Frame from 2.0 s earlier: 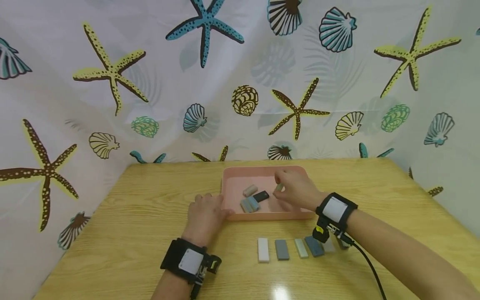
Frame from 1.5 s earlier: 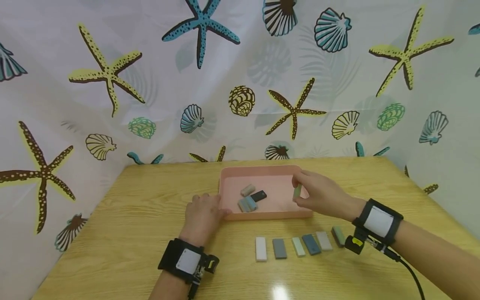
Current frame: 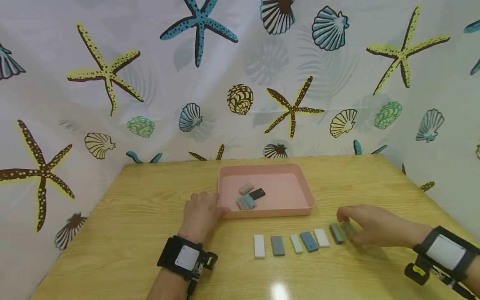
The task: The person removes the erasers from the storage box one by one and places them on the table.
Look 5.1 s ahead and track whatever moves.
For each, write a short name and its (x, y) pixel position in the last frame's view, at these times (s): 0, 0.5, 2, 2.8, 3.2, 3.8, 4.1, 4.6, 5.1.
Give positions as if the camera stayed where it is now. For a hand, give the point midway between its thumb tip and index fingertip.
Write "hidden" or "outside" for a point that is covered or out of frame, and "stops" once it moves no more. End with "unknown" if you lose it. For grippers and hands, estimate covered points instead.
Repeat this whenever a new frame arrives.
black eraser: (257, 193) (257, 193) (257, 193) (257, 193) (254, 192) (256, 191) (261, 192) (263, 204) (261, 240)
right hand: (342, 226) (342, 228) (286, 185) (257, 188) (254, 192) (255, 190) (259, 190) (262, 203) (261, 237)

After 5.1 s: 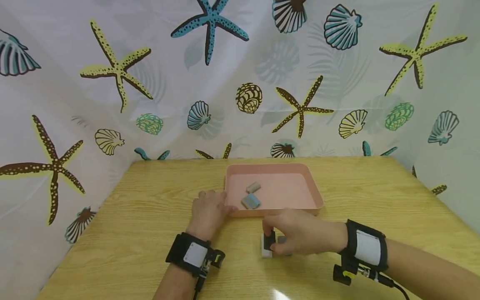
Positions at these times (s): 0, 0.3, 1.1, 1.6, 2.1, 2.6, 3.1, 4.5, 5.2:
black eraser: (269, 240) (268, 268) (269, 278) stops
grey-green and blue eraser: (247, 203) (247, 203) (247, 203) (247, 203) (247, 203) (247, 203) (247, 202) (268, 214) (282, 243)
right hand: (269, 237) (269, 263) (270, 274) (256, 241) (250, 203) (250, 199) (249, 199) (269, 211) (280, 241)

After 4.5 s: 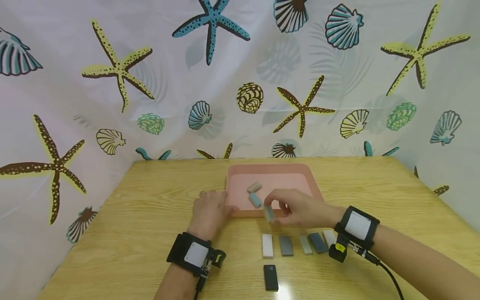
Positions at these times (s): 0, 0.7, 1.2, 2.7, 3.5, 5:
grey-green and blue eraser: (269, 214) (283, 243) (292, 266) (293, 272) stops
light blue eraser: (255, 200) (255, 200) (255, 200) (255, 200) (256, 201) (264, 195)
right hand: (270, 211) (281, 241) (287, 263) (268, 212) (254, 199) (263, 196)

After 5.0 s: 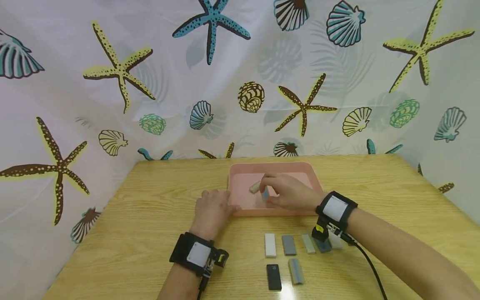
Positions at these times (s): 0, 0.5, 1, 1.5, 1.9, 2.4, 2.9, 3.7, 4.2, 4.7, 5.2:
light blue eraser: (265, 194) (272, 200) (281, 216) (295, 242) (307, 259) (313, 270) stops
right hand: (265, 195) (271, 199) (281, 214) (294, 240) (304, 258) (310, 270) (310, 272) (281, 217) (266, 196) (256, 186) (252, 183)

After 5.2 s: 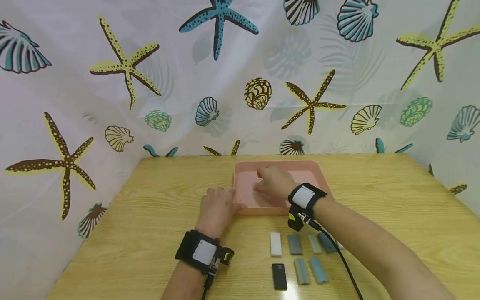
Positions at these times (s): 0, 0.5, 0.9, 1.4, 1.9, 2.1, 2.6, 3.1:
beige eraser: (260, 185) (263, 183) (271, 184) (275, 190) (289, 203) (298, 209) (323, 227) (336, 254)
right hand: (258, 181) (260, 183) (267, 184) (272, 190) (287, 202) (295, 208) (317, 222) (331, 249)

